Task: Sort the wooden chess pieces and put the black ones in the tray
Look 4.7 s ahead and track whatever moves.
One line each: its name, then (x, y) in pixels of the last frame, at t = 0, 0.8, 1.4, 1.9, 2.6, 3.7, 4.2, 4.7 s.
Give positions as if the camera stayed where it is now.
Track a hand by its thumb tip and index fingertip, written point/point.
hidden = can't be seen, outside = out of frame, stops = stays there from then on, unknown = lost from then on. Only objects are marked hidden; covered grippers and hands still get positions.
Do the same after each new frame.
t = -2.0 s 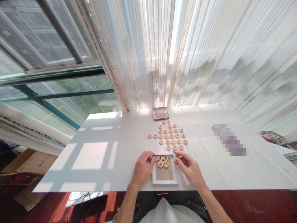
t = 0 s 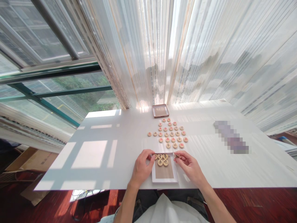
right hand: (176, 158)/(174, 154) (175, 159)/(175, 157) (176, 158)/(175, 157) (176, 158)/(175, 153) (172, 156)/(171, 154) (173, 154)/(173, 154) stops

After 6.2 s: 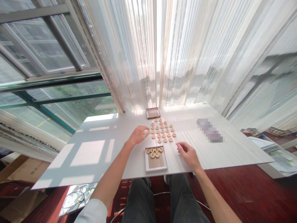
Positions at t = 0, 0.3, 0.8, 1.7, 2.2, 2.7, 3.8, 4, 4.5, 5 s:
round wooden chess piece with black character: (160, 141) (160, 141) (160, 141) (159, 140) (158, 144) (159, 154) (165, 152) (164, 154) (165, 152) (166, 152)
left hand: (149, 133)/(150, 130) (146, 132)/(147, 129) (157, 138)/(159, 134) (160, 142)/(161, 141) (159, 147)/(160, 143) (161, 159)/(161, 153) (148, 158)/(150, 155) (150, 160)/(152, 157) stops
right hand: (178, 145)/(177, 146) (178, 145)/(177, 145) (179, 144)/(177, 145) (180, 143)/(178, 144) (177, 145)/(176, 145) (161, 156)/(160, 153) (165, 154)/(164, 151) (163, 156)/(163, 155) (165, 154)/(164, 150) (165, 154)/(165, 151)

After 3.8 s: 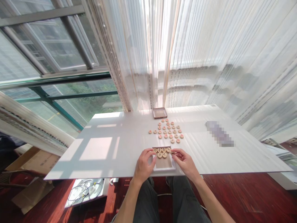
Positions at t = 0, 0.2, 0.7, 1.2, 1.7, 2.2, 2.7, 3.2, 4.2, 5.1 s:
right hand: (172, 154)/(171, 151) (171, 156)/(170, 155) (173, 154)/(172, 150) (173, 154)/(172, 151) (171, 153)/(169, 152) (169, 154)/(168, 153) (169, 153)/(168, 154) (169, 153)/(168, 154) (171, 156)/(169, 154) (181, 151)/(180, 150)

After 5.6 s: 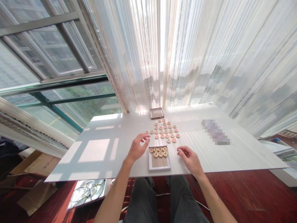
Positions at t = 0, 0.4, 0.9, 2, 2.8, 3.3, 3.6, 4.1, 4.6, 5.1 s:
round wooden chess piece with black character: (174, 126) (174, 126) (174, 126) (174, 126) (175, 126) (173, 130) (160, 138) (166, 148) (173, 146) (174, 147)
left hand: (149, 140)/(151, 137) (151, 138)/(153, 135) (149, 136)/(151, 133) (169, 129)/(171, 126) (176, 124)/(178, 123) (173, 133)/(175, 130) (161, 143)/(163, 138) (168, 153)/(169, 146) (148, 152)/(150, 149) (149, 153)/(150, 151)
right hand: (179, 150)/(178, 149) (180, 149)/(179, 148) (180, 148)/(179, 148) (184, 146)/(183, 144) (193, 145)/(192, 142) (189, 145)/(188, 143) (187, 145)/(186, 144) (168, 149)/(169, 147) (172, 149)/(172, 144) (173, 150)/(174, 144)

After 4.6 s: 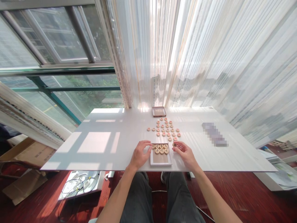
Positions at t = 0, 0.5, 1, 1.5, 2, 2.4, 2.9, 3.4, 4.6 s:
round wooden chess piece with black character: (175, 144) (175, 145) (176, 145) (175, 146) (175, 146) (174, 146) (174, 146) (174, 148) (152, 149)
right hand: (174, 147)/(174, 143) (175, 148)/(175, 143) (175, 148)/(175, 143) (175, 149)/(174, 143) (174, 149)/(174, 143) (174, 150)/(174, 144) (173, 150)/(173, 145) (172, 150)/(173, 148) (154, 150)/(153, 151)

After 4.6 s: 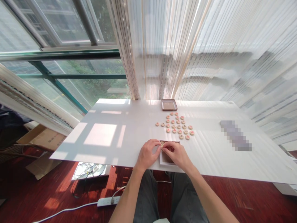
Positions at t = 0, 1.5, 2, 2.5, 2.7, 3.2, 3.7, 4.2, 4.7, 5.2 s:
left hand: (160, 147)/(162, 145) (160, 147)/(162, 145) (161, 148)/(163, 144) (162, 151)/(164, 146) (162, 151)/(163, 143) (165, 153)/(163, 138) (167, 151)/(163, 138) (169, 137)/(171, 134) (181, 126)/(181, 125) (181, 127)/(181, 127)
right hand: (164, 148)/(163, 149) (163, 149)/(162, 150) (171, 153)/(169, 151) (171, 151)/(170, 151) (176, 151)/(174, 149) (176, 151)/(175, 148) (179, 152)/(177, 145) (196, 150)/(192, 146) (198, 151)/(194, 149) (199, 150)/(195, 149)

